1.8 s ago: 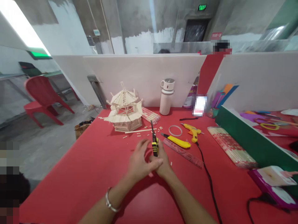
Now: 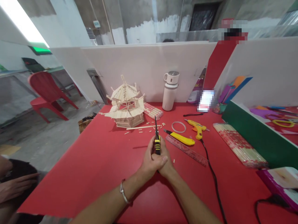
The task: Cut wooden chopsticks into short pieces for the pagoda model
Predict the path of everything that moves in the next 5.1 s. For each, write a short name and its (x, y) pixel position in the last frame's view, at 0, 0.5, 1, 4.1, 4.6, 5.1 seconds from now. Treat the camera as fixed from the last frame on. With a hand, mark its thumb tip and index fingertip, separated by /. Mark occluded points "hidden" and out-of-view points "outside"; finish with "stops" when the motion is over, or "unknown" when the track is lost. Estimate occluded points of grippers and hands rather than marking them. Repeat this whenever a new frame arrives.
black and yellow cutting pliers: (157, 141) (157, 141) (154, 141) (152, 142) (150, 142) (154, 142)
wooden chopstick: (141, 128) (140, 128) hidden (141, 133) (142, 130) (137, 135)
left hand: (167, 157)/(159, 136) (165, 154)/(160, 137) (145, 135)/(147, 131) (142, 133)/(145, 133) (141, 132)/(143, 136) (138, 134)/(141, 134)
right hand: (151, 152)/(154, 139) (150, 152)/(152, 140) (152, 157)/(155, 136) (152, 158)/(154, 136) (150, 160)/(153, 136) (155, 157)/(155, 136)

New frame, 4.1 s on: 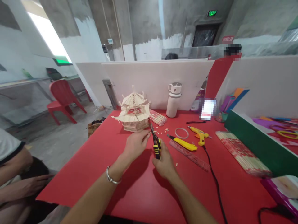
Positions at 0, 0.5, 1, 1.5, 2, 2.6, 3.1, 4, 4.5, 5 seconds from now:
black and yellow cutting pliers: (156, 144) (154, 144) (158, 144) (153, 148) stops
wooden chopstick: (147, 134) (147, 132) (143, 136) stops
left hand: (148, 134)/(150, 135) (147, 133)/(148, 137) (144, 135)/(147, 136) (143, 136)/(145, 140) (143, 136)/(144, 143) (143, 136)/(144, 142) (143, 136)/(144, 143) (144, 138)/(144, 146) (144, 139)/(144, 145) (144, 137)/(145, 142)
right hand: (156, 158)/(158, 138) (154, 160)/(157, 139) (158, 158)/(159, 139) (156, 163)/(154, 142) (157, 165)/(150, 146) (157, 163)/(154, 141) (157, 163)/(154, 141) (156, 164)/(154, 142) (156, 163)/(152, 147) (156, 162)/(154, 142)

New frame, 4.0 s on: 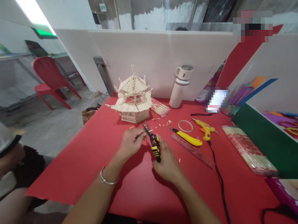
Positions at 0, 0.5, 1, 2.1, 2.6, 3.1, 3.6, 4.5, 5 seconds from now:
black and yellow cutting pliers: (154, 144) (154, 144) (154, 143) (154, 143) (154, 142) (155, 142) (154, 141) (162, 140) (168, 139)
left hand: (145, 133)/(145, 142) (145, 133)/(145, 140) (146, 132)/(146, 137) (145, 133)/(145, 138) (147, 132)/(146, 137) (148, 133)/(146, 141) (146, 133)/(146, 137) (147, 131)/(146, 129) (149, 132)/(146, 132)

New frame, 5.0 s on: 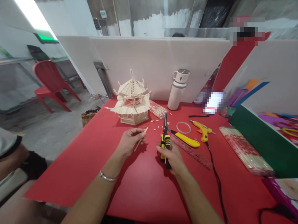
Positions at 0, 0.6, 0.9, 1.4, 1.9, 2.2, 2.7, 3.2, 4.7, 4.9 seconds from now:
black and yellow cutting pliers: (166, 141) (161, 141) (158, 142) (174, 134) (175, 135) (175, 135) (174, 135) (173, 136) (172, 136) (170, 136)
wooden chopstick: (141, 139) (141, 139) (140, 136) (153, 143) (155, 145) (155, 145) (154, 144) (151, 140) (154, 145) (150, 138)
wooden chopstick: hidden hidden hidden hidden hidden hidden hidden (157, 145) (132, 146) (132, 146)
left hand: (147, 133)/(144, 133) (147, 132)/(143, 134) (145, 131)/(142, 132) (156, 141)/(153, 143) (161, 144)/(157, 146) (160, 143)/(156, 145) (158, 143)/(157, 145) (154, 140)/(153, 141) (157, 144)/(160, 147) (152, 139)/(152, 141)
right hand: (157, 146)/(160, 145) (164, 144)/(154, 146) (162, 157)/(153, 150) (161, 142)/(164, 138) (162, 141)/(164, 136) (161, 142)/(164, 139) (162, 142)/(164, 141) (162, 143)/(164, 141) (162, 142)/(165, 141) (162, 146)/(164, 139)

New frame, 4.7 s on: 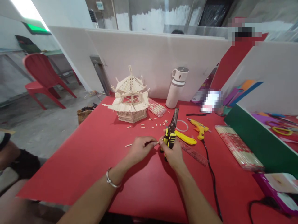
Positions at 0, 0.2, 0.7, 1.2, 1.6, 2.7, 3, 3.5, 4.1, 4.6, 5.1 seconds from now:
black and yellow cutting pliers: (170, 133) (168, 134) (156, 140) (153, 143) (152, 147) (155, 148) stops
wooden chopstick: (151, 143) (148, 136) (141, 131) (137, 126) (145, 132) (157, 146) (156, 148) (160, 143) (152, 137) (143, 133) (140, 135)
left hand: (155, 142)/(157, 145) (150, 137)/(150, 139) (145, 131)/(145, 131) (138, 127)/(139, 127) (144, 132)/(145, 134) (146, 131)/(144, 139) (158, 144)/(159, 144) (160, 144)/(159, 147) (156, 137)/(154, 140) (147, 131)/(144, 134) (143, 129)/(142, 133)
right hand: (160, 140)/(162, 139) (159, 144)/(161, 137) (158, 153)/(154, 136) (156, 153)/(161, 141) (151, 157)/(158, 144) (164, 135)/(161, 137) (164, 135)/(160, 136) (166, 133)/(162, 135) (163, 134)/(161, 133) (159, 136)/(157, 137) (150, 126)/(148, 126)

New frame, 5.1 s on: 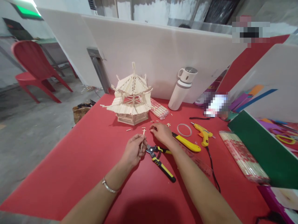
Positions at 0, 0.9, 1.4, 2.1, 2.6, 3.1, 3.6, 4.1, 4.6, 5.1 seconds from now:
transparent plastic ruler: (198, 162) (198, 162) (186, 152) (150, 162) (147, 162) stops
wooden chopstick: (142, 141) (140, 140) (143, 141) (140, 144) (143, 146) (143, 147) (143, 149) stops
right hand: (152, 130)/(151, 129) (150, 129)/(150, 127) (190, 156)/(191, 153) (151, 155)/(154, 161) (148, 157)/(150, 164) stops

